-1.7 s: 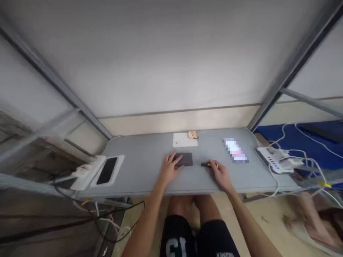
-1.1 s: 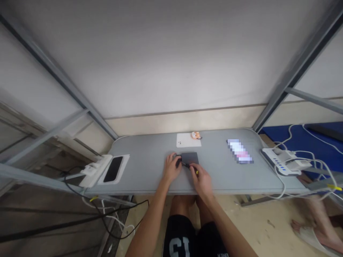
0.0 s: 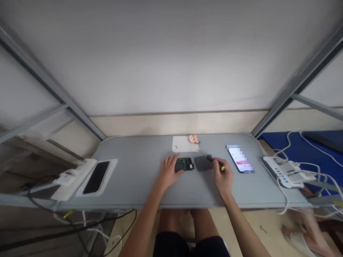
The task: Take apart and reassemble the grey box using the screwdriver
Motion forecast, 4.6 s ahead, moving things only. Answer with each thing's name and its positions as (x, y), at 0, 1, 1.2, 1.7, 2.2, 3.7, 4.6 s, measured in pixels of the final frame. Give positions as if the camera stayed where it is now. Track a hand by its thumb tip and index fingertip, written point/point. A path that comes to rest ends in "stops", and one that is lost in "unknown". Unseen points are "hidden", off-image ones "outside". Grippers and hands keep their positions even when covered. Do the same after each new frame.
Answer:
black and yellow screwdriver: (214, 162) (199, 147) (197, 148) (197, 148) (193, 145) stops
left hand: (181, 170)/(180, 155) (189, 167)/(191, 156) (189, 166)/(191, 157) (190, 165)/(190, 162) stops
right hand: (215, 161)/(213, 160) (201, 139)/(199, 147) (198, 139)/(196, 148) (198, 139)/(196, 148) (195, 138)/(196, 138) (203, 133)/(202, 139) (201, 134)/(197, 138)

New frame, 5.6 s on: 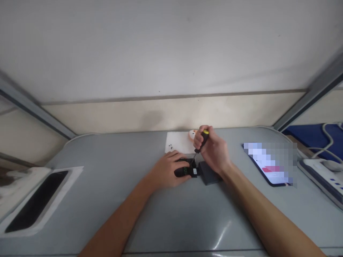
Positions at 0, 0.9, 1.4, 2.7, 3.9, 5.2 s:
right hand: (211, 123)/(204, 132) (206, 127)/(201, 133) (207, 127)/(201, 132) (206, 128)/(203, 134) (209, 125)/(205, 134) (208, 126)/(205, 133)

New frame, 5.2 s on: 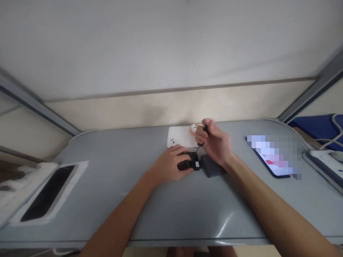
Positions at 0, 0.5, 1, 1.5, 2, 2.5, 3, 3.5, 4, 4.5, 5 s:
black and yellow screwdriver: (203, 137) (202, 137) (204, 137) (203, 136) (199, 136) (201, 135) (203, 133) (204, 133) (215, 128) (216, 127) (190, 132)
left hand: (193, 169)/(191, 163) (193, 169)/(192, 164) (193, 169)/(192, 164) (193, 169)/(192, 161) (193, 169)/(193, 163) (194, 170)/(193, 159) (193, 166)/(192, 160) (192, 163)/(192, 159) (187, 150)/(187, 152) (192, 139)/(193, 141) (176, 150)/(176, 156)
right hand: (209, 118)/(206, 126) (206, 121)/(206, 128) (210, 117)/(209, 128) (206, 119)/(206, 127) (205, 120)/(201, 126) (212, 116)/(200, 129) (214, 115)/(201, 128) (215, 115)/(205, 126) (224, 116)/(221, 119) (226, 115)/(223, 120) (199, 115)/(193, 128)

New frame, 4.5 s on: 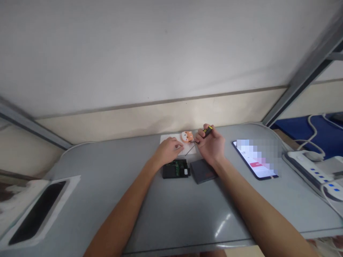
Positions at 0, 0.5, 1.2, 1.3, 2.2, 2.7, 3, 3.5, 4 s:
black and yellow screwdriver: (203, 136) (176, 144) (173, 147) (173, 147) (175, 145) stops
left hand: (183, 147)/(184, 149) (167, 160)/(168, 165) (167, 161)/(168, 166) (167, 162)/(168, 166) (168, 162)/(170, 166) (168, 161)/(170, 166) (159, 154)/(165, 152) (167, 162)/(170, 166) (167, 163)/(170, 165)
right hand: (211, 125)/(208, 129) (183, 129)/(179, 140) (178, 133)/(174, 144) (178, 133)/(174, 144) (180, 130)/(176, 137) (179, 130)/(177, 136) stops

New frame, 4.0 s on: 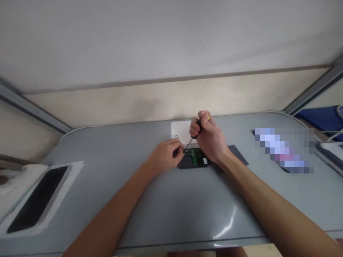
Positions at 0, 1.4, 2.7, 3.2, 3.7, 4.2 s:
right hand: (204, 110)/(202, 120) (212, 106)/(204, 118) (215, 105)/(200, 117) (214, 106)/(203, 117) (209, 108)/(204, 119) (204, 110)/(203, 119)

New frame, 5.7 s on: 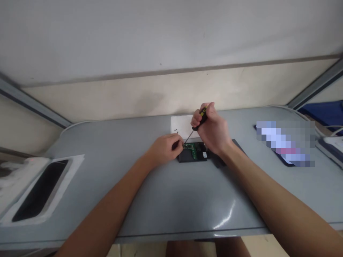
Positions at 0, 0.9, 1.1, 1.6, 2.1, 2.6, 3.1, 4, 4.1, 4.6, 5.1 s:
black and yellow screwdriver: (200, 120) (200, 120) (200, 121) (200, 121) (200, 121) (200, 122) (201, 121) (200, 122) (199, 122) (201, 121) (225, 109)
left hand: (180, 144)/(183, 146) (180, 144)/(182, 147) (180, 145)/(182, 147) (180, 145)/(181, 148) (180, 145)/(182, 147) (180, 145)/(181, 148) (181, 144)/(182, 148) (181, 144)/(182, 147) (180, 144)/(182, 147) (181, 144)/(182, 147) (186, 132)/(187, 135)
right hand: (215, 96)/(207, 113) (214, 96)/(206, 113) (215, 96)/(206, 113) (215, 97)/(207, 115) (213, 96)/(206, 113) (214, 96)/(205, 114) (214, 96)/(206, 113) (213, 97)/(206, 114) (213, 97)/(205, 114) (216, 95)/(209, 114) (252, 81)/(235, 100)

